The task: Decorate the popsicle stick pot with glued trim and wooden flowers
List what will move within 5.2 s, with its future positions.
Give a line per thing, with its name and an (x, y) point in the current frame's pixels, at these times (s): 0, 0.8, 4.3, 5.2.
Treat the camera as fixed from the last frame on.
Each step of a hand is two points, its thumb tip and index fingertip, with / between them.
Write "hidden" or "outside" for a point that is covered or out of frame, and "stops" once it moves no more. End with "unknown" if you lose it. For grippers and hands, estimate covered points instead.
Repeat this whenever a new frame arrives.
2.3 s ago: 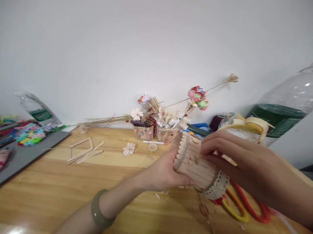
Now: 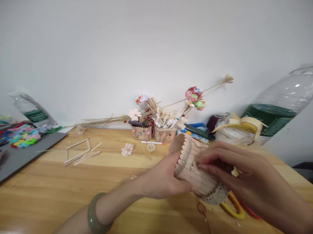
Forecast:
popsicle stick pot with lace trim: (199, 168) (200, 169) (179, 140) (179, 141)
left hand: (199, 191)/(208, 170) (201, 196)/(203, 170) (181, 156)/(179, 136) (183, 157)/(178, 139)

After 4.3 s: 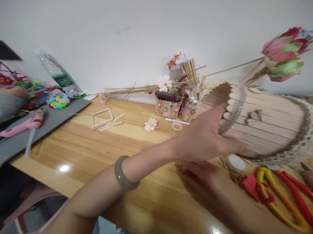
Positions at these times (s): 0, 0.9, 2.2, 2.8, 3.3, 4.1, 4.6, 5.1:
popsicle stick pot with lace trim: (262, 124) (258, 125) (267, 142) (273, 150) (281, 150) (287, 153) (289, 155) (284, 155)
small wooden petal: hidden hidden outside (303, 151) (303, 145) (304, 150) (309, 155) outside
left hand: (270, 150)/(256, 117) (273, 153)/(247, 122) (269, 173)/(266, 145) (276, 181)/(265, 145) (290, 188)/(284, 145) (305, 194)/(296, 149) (305, 197)/(304, 149) (293, 195)/(287, 150)

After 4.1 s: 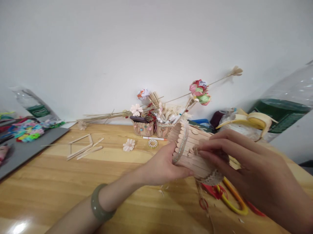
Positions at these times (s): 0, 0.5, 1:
right hand: (207, 152)/(202, 152) (208, 152)/(202, 154) (213, 154)/(205, 154)

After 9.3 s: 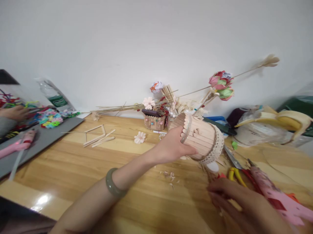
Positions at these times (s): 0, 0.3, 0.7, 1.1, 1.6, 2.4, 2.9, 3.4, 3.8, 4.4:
popsicle stick pot with lace trim: (200, 138) (198, 135) (196, 132) (196, 133) (195, 135) (206, 150) (205, 147) (192, 133) stops
small wooden petal: hidden hidden hidden hidden hidden (222, 158) (222, 151) hidden hidden hidden
left hand: (200, 153)/(199, 136) (197, 148)/(198, 134) (195, 144)/(197, 130) (195, 145)/(196, 132) (194, 148)/(195, 134) (201, 167)/(209, 146) (201, 163)/(204, 144) (191, 146)/(191, 133) (192, 144)/(193, 134) (191, 144)/(195, 136)

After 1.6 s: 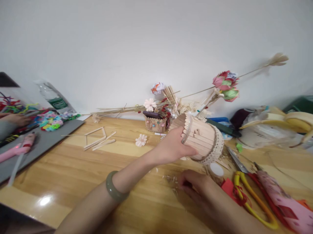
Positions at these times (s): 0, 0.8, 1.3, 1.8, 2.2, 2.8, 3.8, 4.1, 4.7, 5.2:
popsicle stick pot with lace trim: (200, 138) (211, 155) (210, 151) (196, 137) (196, 137) (197, 138) (207, 149) (209, 150) (214, 155) (213, 154)
small wooden petal: hidden (229, 164) (230, 157) hidden hidden hidden (215, 153) (223, 154) (218, 152) (219, 153)
left hand: (199, 153)/(199, 137) (207, 174)/(215, 151) (207, 170)/(209, 148) (195, 150)/(195, 137) (196, 149)/(197, 138) (195, 149)/(199, 140) (207, 167)/(210, 148) (209, 169)/(211, 150) (218, 177)/(223, 153) (216, 175)/(222, 154)
right hand: (182, 185)/(181, 193) (232, 164)/(229, 160) (238, 162)/(237, 157) unknown

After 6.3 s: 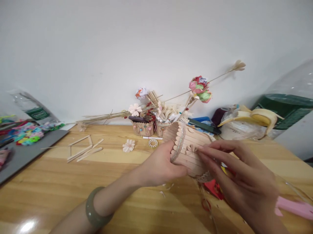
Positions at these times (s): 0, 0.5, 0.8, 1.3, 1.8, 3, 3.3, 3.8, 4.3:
popsicle stick pot with lace trim: (191, 151) (191, 150) (191, 149) (191, 149) (190, 149) (195, 149) (195, 151) (198, 150) (197, 150)
left hand: (192, 172)/(197, 151) (192, 173)/(196, 150) (193, 171)/(199, 149) (191, 170)/(199, 153) (190, 170)/(199, 151) (201, 173)/(204, 150) (199, 176)/(203, 151) (201, 177)/(198, 148) (206, 178)/(206, 145)
right hand: (205, 156)/(199, 150) (207, 154)/(204, 149) (204, 154)/(203, 152) (205, 153)/(202, 154) (204, 154)/(200, 153) (208, 165)/(198, 154) (205, 164)/(197, 154) (228, 175)/(294, 159) (212, 170)/(252, 154)

